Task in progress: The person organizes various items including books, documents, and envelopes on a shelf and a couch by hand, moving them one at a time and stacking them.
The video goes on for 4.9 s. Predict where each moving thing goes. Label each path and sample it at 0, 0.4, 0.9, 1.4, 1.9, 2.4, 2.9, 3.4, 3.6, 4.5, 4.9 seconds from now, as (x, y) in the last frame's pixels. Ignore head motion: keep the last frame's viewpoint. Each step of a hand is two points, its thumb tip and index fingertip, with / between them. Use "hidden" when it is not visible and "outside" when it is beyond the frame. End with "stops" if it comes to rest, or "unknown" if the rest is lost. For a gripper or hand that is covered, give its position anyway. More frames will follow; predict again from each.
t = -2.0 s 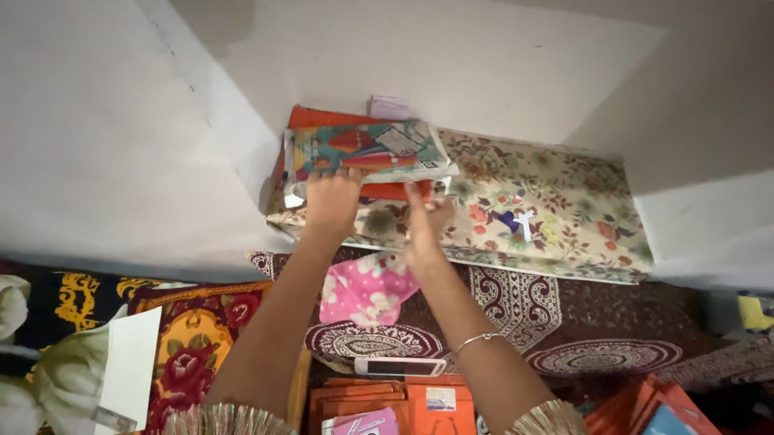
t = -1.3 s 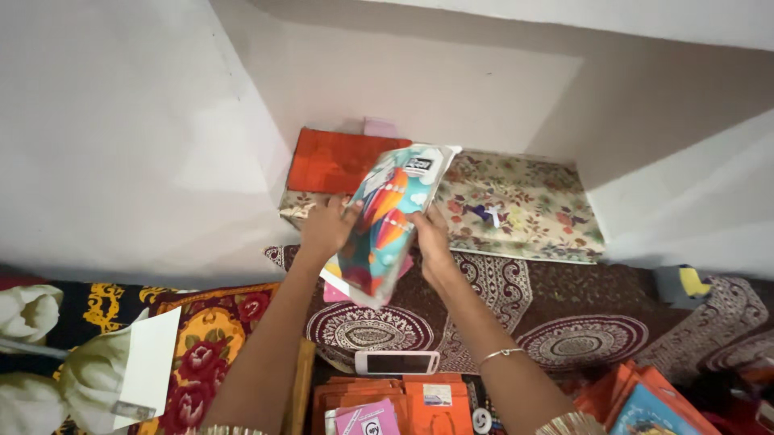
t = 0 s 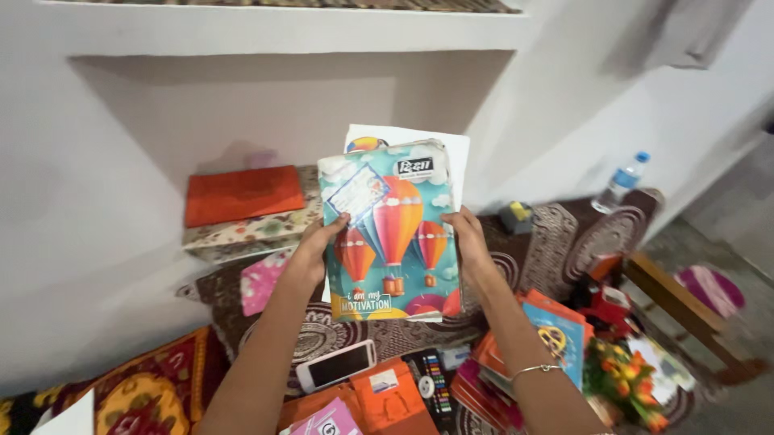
hot-air balloon notebook: (389, 233) (490, 245) (569, 292) (550, 320) (535, 344) (579, 316) (579, 316) (579, 316) (579, 316) hidden hidden
white paper sheet with drawings: (409, 137) (493, 160) (519, 221) (497, 253) (491, 279) (511, 281) (522, 283) (524, 350) (526, 363) (542, 331) (542, 331)
left hand: (347, 216)/(350, 217) (453, 223)/(439, 218) (494, 245)/(501, 256) (490, 260)/(500, 244) (490, 269)/(496, 258) (530, 305)/(528, 291) (494, 268)/(488, 257) (492, 310)/(486, 296) (492, 313)/(486, 303) (418, 276)/(413, 263) (294, 251)/(279, 235)
right hand: (443, 215)/(436, 209) (517, 248)/(515, 242) (594, 297)/(595, 288) (568, 324)/(569, 321) (556, 348)/(555, 346) (527, 291)/(515, 288) (559, 291)/(548, 286) (562, 357)/(562, 350) (557, 364)/(563, 358) (454, 284)/(464, 257) (335, 252)/(340, 235)

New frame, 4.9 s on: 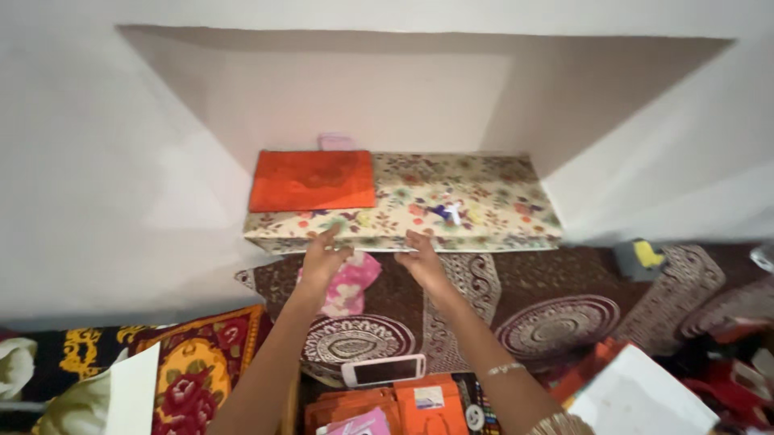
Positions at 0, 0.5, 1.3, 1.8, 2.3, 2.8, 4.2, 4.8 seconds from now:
orange covered notebook: (313, 180) (313, 180) (320, 194) (325, 221) (361, 249) (456, 273) (596, 390) (596, 412)
left hand: (352, 249)/(339, 225) (319, 238)/(300, 204) (314, 243)/(285, 204) (302, 229)/(291, 227) (303, 242)/(310, 236) (421, 268)/(425, 254) (560, 393)/(559, 372) (588, 390)/(584, 373)
right hand: (397, 256)/(407, 234) (377, 218)/(393, 216) (372, 211)/(375, 210) (373, 249)/(375, 231) (447, 243)/(415, 253) (500, 322)/(496, 294) (638, 431)/(636, 421) (633, 431)/(662, 414)

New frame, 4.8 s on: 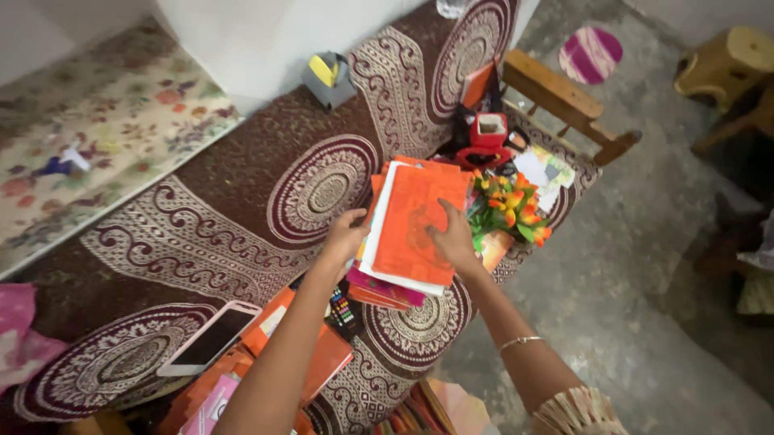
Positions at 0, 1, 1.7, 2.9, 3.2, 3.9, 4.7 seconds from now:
orange covered notebook: (420, 225) (416, 206) stops
left hand: (369, 228)/(366, 213) (33, 283)/(29, 262) outside outside outside outside outside
right hand: (428, 229)/(443, 199) (150, 237)/(140, 197) outside outside outside outside outside

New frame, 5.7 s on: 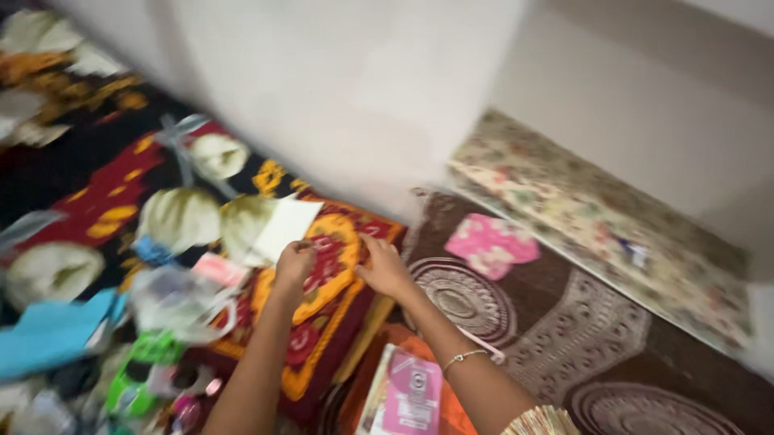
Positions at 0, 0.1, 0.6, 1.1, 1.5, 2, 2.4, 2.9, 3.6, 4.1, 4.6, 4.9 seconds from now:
pink patterned cloth: (491, 245) (491, 245) (495, 243) (499, 245) (535, 262) (594, 290) (597, 308) (611, 222) (565, 210) stops
left hand: (314, 250)/(314, 246) (357, 240)/(356, 237) (479, 269)/(473, 252) (492, 267)/(474, 239) (505, 248)/(500, 239) (596, 236)/(594, 252) (610, 309)/(618, 269) (597, 239)/(619, 214) (643, 243)/(644, 236) (630, 242)/(637, 227) stops
right hand: (356, 269)/(365, 233) (394, 262)/(406, 229) (500, 275)/(515, 257) (496, 264)/(495, 257) (576, 256)/(566, 242) (592, 297)/(580, 290) (622, 294)/(611, 277) (645, 294)/(665, 285) (654, 271)/(669, 253) (657, 226)/(655, 213) (698, 239)/(711, 225) (672, 253)/(664, 233)

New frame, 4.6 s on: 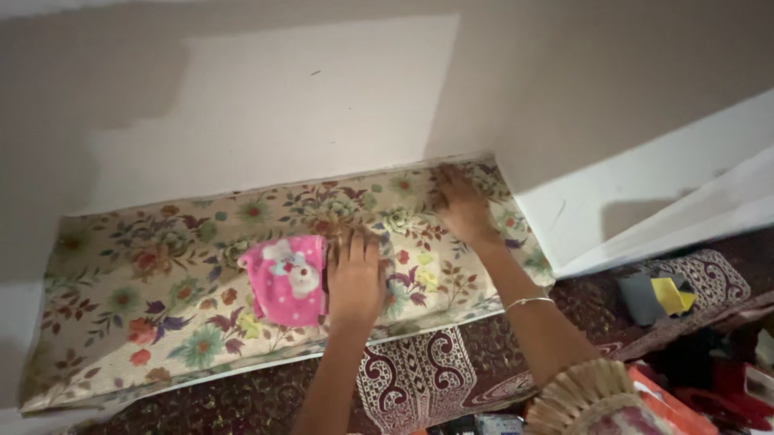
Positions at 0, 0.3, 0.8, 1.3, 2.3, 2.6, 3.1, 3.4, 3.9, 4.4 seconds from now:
white and blue paper scraps: hidden hidden hidden (381, 251) (375, 277) stops
left hand: (381, 262)/(373, 236) (381, 262)/(373, 237) (385, 266)/(380, 246) (378, 263)/(369, 236) (405, 303)/(443, 298) (404, 302)/(440, 297) (391, 292)/(432, 293) (406, 294)/(437, 293) stops
right hand: (438, 191)/(438, 166) (423, 242)/(402, 222) (412, 231)/(408, 217) (455, 242)/(432, 238) (427, 237)/(405, 249) (433, 250)/(413, 255) (446, 267)/(429, 275) (451, 264)/(430, 268) (438, 269)/(416, 272) (430, 279)/(410, 289)

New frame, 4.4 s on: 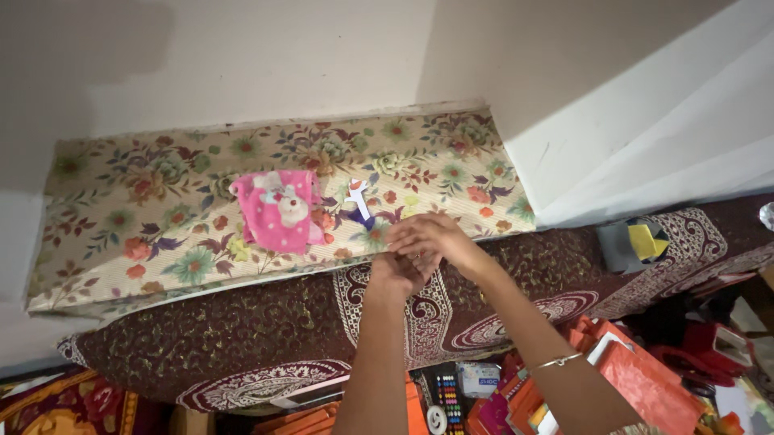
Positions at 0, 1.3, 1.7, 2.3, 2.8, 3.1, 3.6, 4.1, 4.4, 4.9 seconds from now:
pink patterned cloth: (277, 210) (277, 210) (277, 210) (277, 210) (277, 210) (277, 210) (277, 210) (276, 189) (381, 165) (473, 179)
left hand: (392, 235)/(416, 238) (425, 247)/(447, 222) (546, 311)/(586, 296) (578, 269)/(587, 245) (549, 262)/(557, 238) (536, 261)/(542, 238) (399, 274)/(398, 252) (271, 253)/(242, 221) (287, 253)/(268, 218) (338, 243)/(327, 206)
right hand: (414, 219)/(394, 229) (457, 245)/(437, 225) (533, 288)/(524, 259) (631, 209)/(618, 227) (637, 207)/(618, 211) (643, 209)/(617, 204) (442, 227)/(436, 213) (270, 221)/(247, 181) (401, 155)/(390, 140) (358, 180)/(361, 172)

